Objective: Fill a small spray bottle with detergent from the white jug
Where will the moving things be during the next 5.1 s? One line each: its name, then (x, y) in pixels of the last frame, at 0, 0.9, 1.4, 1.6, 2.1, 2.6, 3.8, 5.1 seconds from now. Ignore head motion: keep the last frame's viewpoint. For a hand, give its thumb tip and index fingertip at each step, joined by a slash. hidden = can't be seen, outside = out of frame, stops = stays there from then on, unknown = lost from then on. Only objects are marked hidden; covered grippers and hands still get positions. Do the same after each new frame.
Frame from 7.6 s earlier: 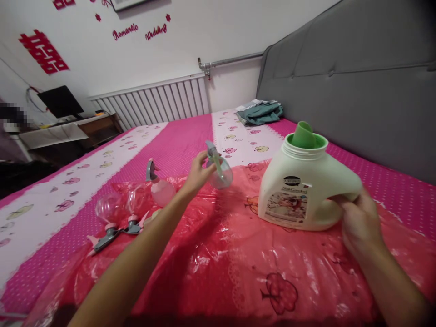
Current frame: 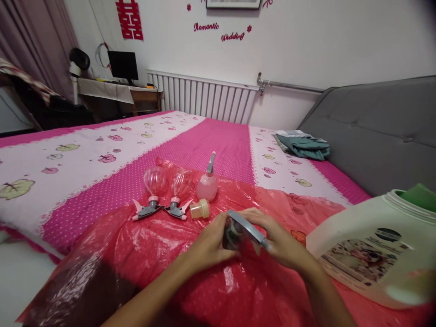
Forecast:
translucent green spray bottle body: (231, 240) (233, 241) (238, 242) (238, 241) (236, 237) (241, 238) (238, 232) (237, 225)
grey and green trigger spray head: (246, 231) (249, 228) (251, 230) (250, 228) (255, 239) (262, 237) (342, 257) (290, 238)
right hand: (243, 231)/(231, 218) (253, 227)/(250, 198) (260, 239)/(239, 202) (258, 236)/(242, 205) (267, 224)/(251, 226) (266, 238)/(259, 215) (333, 259)/(334, 245) outside/(404, 228)

